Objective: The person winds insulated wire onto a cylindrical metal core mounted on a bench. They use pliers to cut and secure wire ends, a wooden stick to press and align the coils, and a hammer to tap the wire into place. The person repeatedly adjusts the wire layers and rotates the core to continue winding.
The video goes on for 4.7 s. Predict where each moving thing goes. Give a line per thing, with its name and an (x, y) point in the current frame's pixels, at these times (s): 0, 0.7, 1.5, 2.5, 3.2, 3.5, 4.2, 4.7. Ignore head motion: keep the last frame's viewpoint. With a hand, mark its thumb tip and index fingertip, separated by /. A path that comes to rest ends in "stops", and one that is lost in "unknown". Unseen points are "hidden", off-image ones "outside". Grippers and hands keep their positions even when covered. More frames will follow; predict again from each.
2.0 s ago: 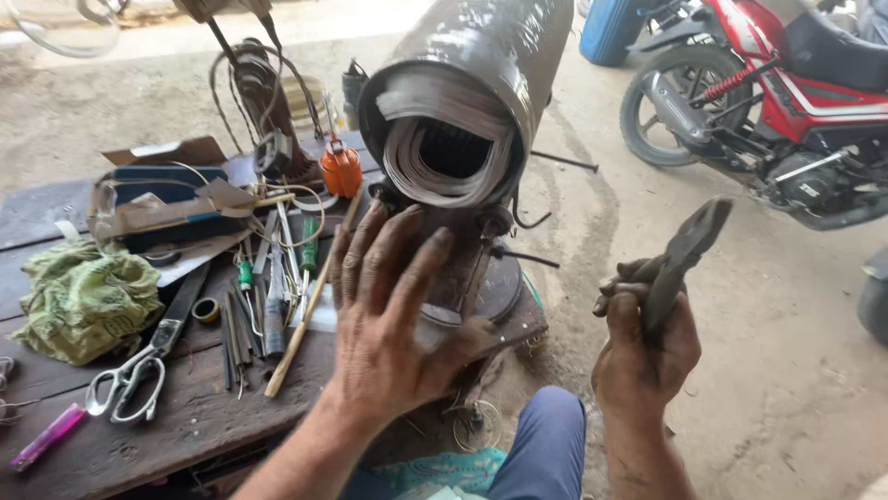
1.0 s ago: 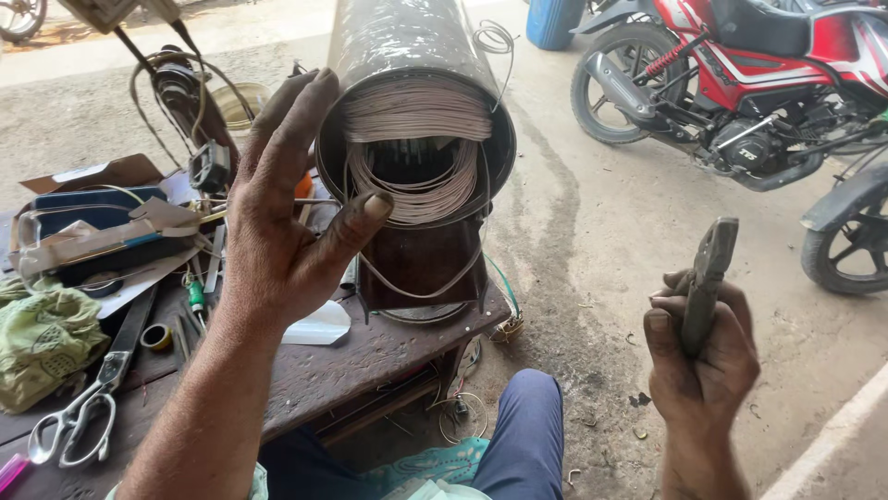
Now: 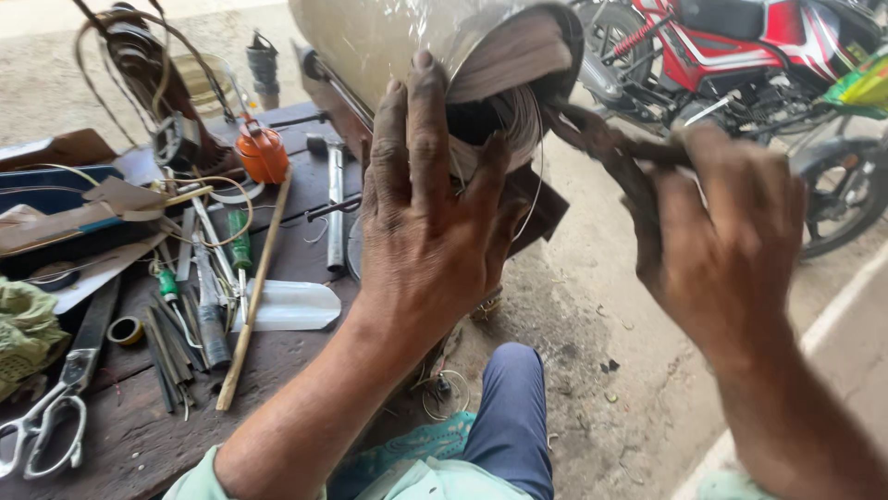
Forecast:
cylindrical metal motor stator: (437, 56) (427, 84) (431, 76) (465, 87) (524, 100) (434, 72) (504, 88) (454, 109)
brown metal swivel stand: (527, 215) (531, 201) (502, 224) (500, 225) (530, 226) (559, 230) (507, 246) (476, 219)
grey-handled pliers: (624, 160) (590, 104) (573, 108) hidden (706, 203) (749, 217) (752, 269) (576, 414)
white insulation sheet: hidden hidden hidden hidden (561, 150) (633, 168) (583, 188) (460, 389)
pale insulated wire coil: (513, 125) (521, 139) (532, 140) (528, 129) hidden hidden (517, 127) (477, 147)
left hand: (519, 200)/(494, 146) (523, 201)/(507, 148) (514, 168)/(520, 25) (519, 151)/(521, 40) (499, 162)/(512, 44) (492, 143)/(535, 17) (489, 152)/(507, 29) (446, 179)/(412, 82)
right hand: (644, 182)/(669, 177) (640, 137)/(662, 97) (610, 119)/(647, 108) unknown

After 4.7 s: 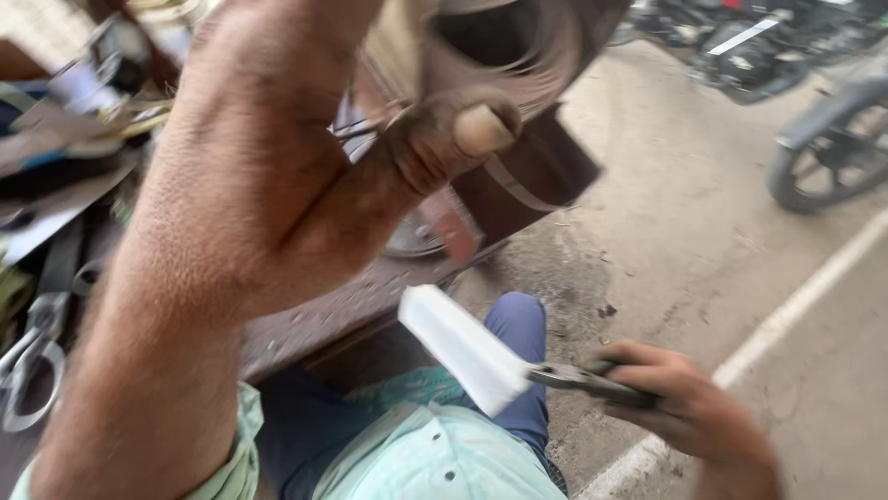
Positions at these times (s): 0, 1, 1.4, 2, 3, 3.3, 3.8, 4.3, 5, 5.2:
cylindrical metal motor stator: (486, 35) (486, 35) (486, 35) (486, 35) (486, 35) (486, 35) outside outside outside outside
grey-handled pliers: (590, 381) (428, 281) (465, 300) (369, 259) (385, 264) stops
white insulation sheet: (465, 347) (346, 251) (382, 278) (298, 260) (327, 276) stops
pale insulated wire coil: (527, 69) (527, 69) (527, 69) (527, 69) (527, 69) (531, 84) (496, 112) (499, 116) (488, 125) (493, 114)
left hand: (477, 119)/outside (363, 296)/(336, 263) (384, 325)/(361, 277) (352, 288)/(336, 262) (324, 250)/(308, 231) (487, 197)/(503, 119) (462, 160)/(468, 72) (473, 141)/(454, 102) (463, 144)/(476, 94) (473, 172)/(476, 101)
right hand: (615, 412)/(612, 400) (448, 304)/(465, 293) (485, 325)/(504, 318) (397, 285)/(412, 269) (629, 216)/(639, 200) (566, 119)/(566, 36) (525, 117)/(551, 63) (528, 138)/(545, 82) (500, 125)/(526, 95) (487, 155)/(525, 63)

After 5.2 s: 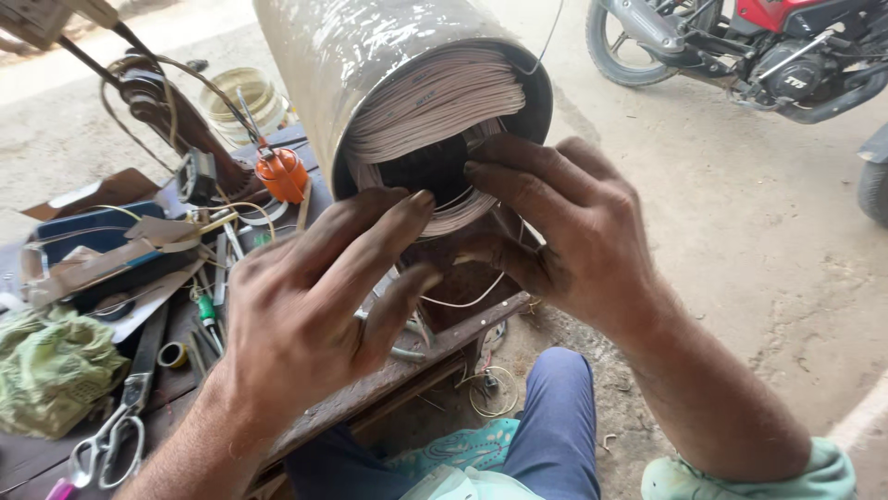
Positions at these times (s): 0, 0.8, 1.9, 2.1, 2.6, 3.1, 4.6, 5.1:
cylindrical metal motor stator: (409, 90) (411, 101) (411, 101) (411, 101) (411, 101) (428, 119) (427, 121) (391, 56)
brown metal swivel stand: (458, 278) (458, 278) (458, 278) (458, 278) (458, 278) (458, 278) (456, 280) (471, 262)
pale insulated wire coil: (451, 211) (434, 208) (433, 218) (435, 217) (431, 217) (428, 220) (449, 213) (493, 193)
left hand: (424, 269)/(414, 214) (327, 251)/(315, 220) (363, 217)/(360, 203) (357, 171)/(350, 163) (376, 140)/(395, 132) (365, 149)/(404, 131) (368, 177)/(407, 109) (420, 211)/(452, 103)
right hand: (450, 246)/(469, 168) (451, 326)/(479, 297) (515, 271)/(517, 244) (566, 203)/(574, 184) (573, 113)/(587, 118) (538, 154)/(536, 127) (496, 190)/(515, 172) (509, 180)/(454, 147)

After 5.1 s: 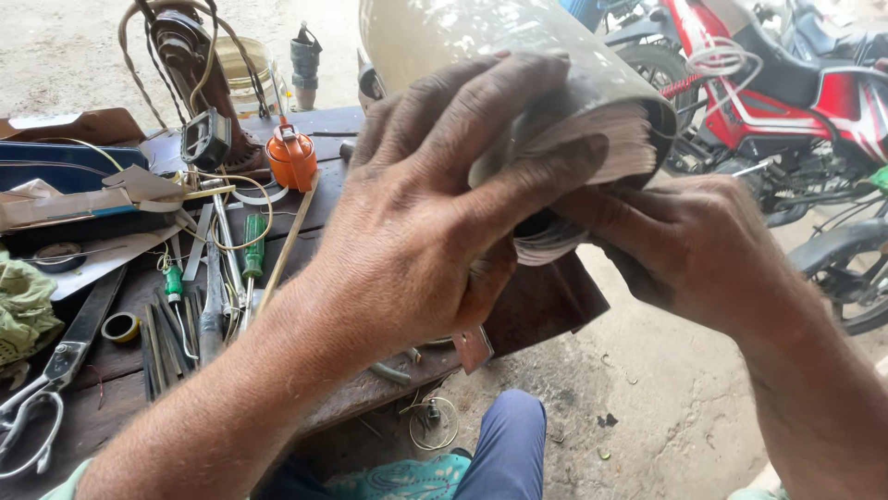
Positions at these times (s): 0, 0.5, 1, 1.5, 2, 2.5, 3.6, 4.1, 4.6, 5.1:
cylindrical metal motor stator: (513, 97) (522, 106) (511, 109) (518, 132) (511, 111) (524, 135) (506, 157) stops
brown metal swivel stand: (520, 299) (526, 309) (515, 318) (504, 319) (520, 320) (528, 311) (500, 300) stops
pale insulated wire coil: (548, 239) (538, 242) (520, 240) (519, 253) (521, 237) (531, 249) (526, 243) stops
left hand: (503, 243)/(589, 160) (496, 222)/(572, 166) (510, 262)/(559, 163) (517, 281)/(559, 177) (531, 261)/(572, 150) (535, 190)/(563, 114) (333, 262)/(311, 181) (142, 370)/(132, 364) (176, 380)/(154, 390) (152, 385)/(143, 385)
right hand: (577, 232)/(544, 192) (589, 240)/(602, 197) (563, 223)/(600, 208) (574, 221)/(586, 204) (574, 203)/(630, 180) (614, 152)/(653, 130) (573, 402)/(585, 390) (509, 426)/(512, 409) (451, 456)/(451, 430) (447, 454)/(443, 430)

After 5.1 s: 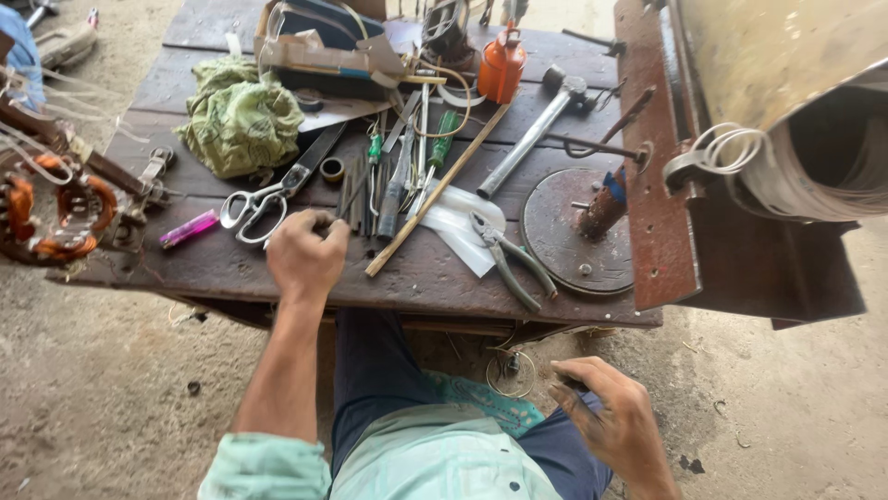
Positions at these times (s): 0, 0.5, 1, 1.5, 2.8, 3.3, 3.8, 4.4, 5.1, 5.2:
cylindrical metal motor stator: (794, 90) (794, 90) (794, 90) (871, 25) outside (876, 64) outside (840, 75) (854, 50) (856, 47)
brown metal swivel stand: (721, 243) (721, 243) (721, 243) (721, 243) (687, 159) (678, 150) (673, 239) stops
thin dark wedge strip: (350, 197) (676, 352) outside outside outside outside (863, 224) (818, 157) (803, 142) (796, 138)
pale insulated wire coil: (805, 192) (805, 192) (805, 192) (829, 179) outside (872, 190) (829, 186) (737, 181) (729, 179) (724, 177)
left hand: (339, 222)/(333, 220) (578, 318)/(591, 290) (756, 339)/(793, 303) (784, 301)/(840, 254) outside outside (745, 149)/(787, 50) (709, 96)/outside (707, 89)/outside (709, 89)/outside
right hand: (552, 390)/(555, 369) (735, 414)/(747, 370) outside outside outside outside outside (813, 226)/(854, 230) (804, 201)/(838, 208) (787, 196)/(820, 202)

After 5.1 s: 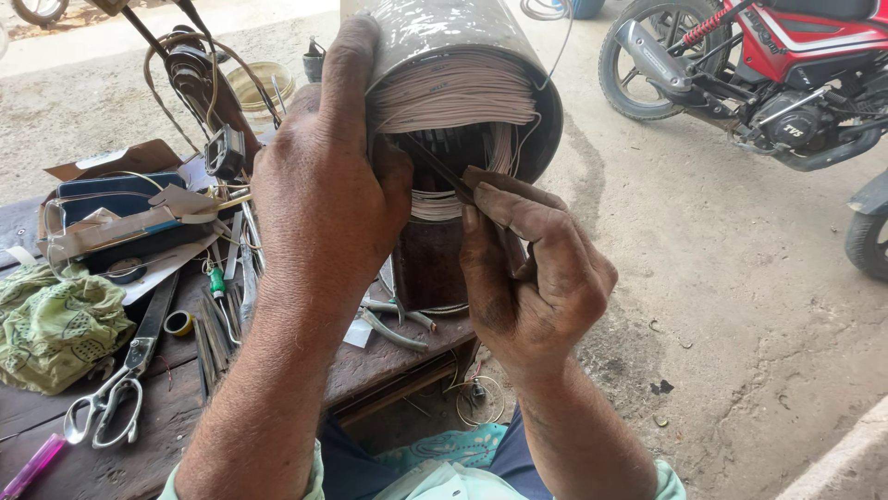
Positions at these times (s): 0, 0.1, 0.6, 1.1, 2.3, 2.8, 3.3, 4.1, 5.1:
cylindrical metal motor stator: (451, 86) (451, 84) (453, 82) (453, 74) (440, 136) (468, 132) (495, 63) (483, 79) (483, 79)
brown metal swivel stand: (430, 264) (430, 264) (430, 264) (430, 264) (441, 252) (440, 263) (466, 219) (439, 241) (439, 241)
thin dark wedge strip: (441, 167) (437, 165) (387, 186) hidden hidden hidden hidden hidden hidden
thin dark wedge strip: hidden hidden hidden hidden hidden hidden hidden (213, 345) (418, 338)
pale insulated wire coil: (441, 201) (437, 201) (442, 167) (445, 144) (443, 186) (464, 180) (460, 172) stops
left hand: (389, 144)/(362, 33) (389, 144)/(363, 31) (377, 160)/(359, 36) (374, 172)/(361, 35) (355, 143)/(344, 137) unknown
right hand: (476, 203)/(487, 202) (465, 204)/(476, 203) (376, 216)/(382, 199) (392, 188)/(394, 162) (533, 97)/(527, 76) (531, 98)/(532, 95) (558, 71)/(550, 42) (560, 245)/(579, 213) (470, 358)/(462, 326)

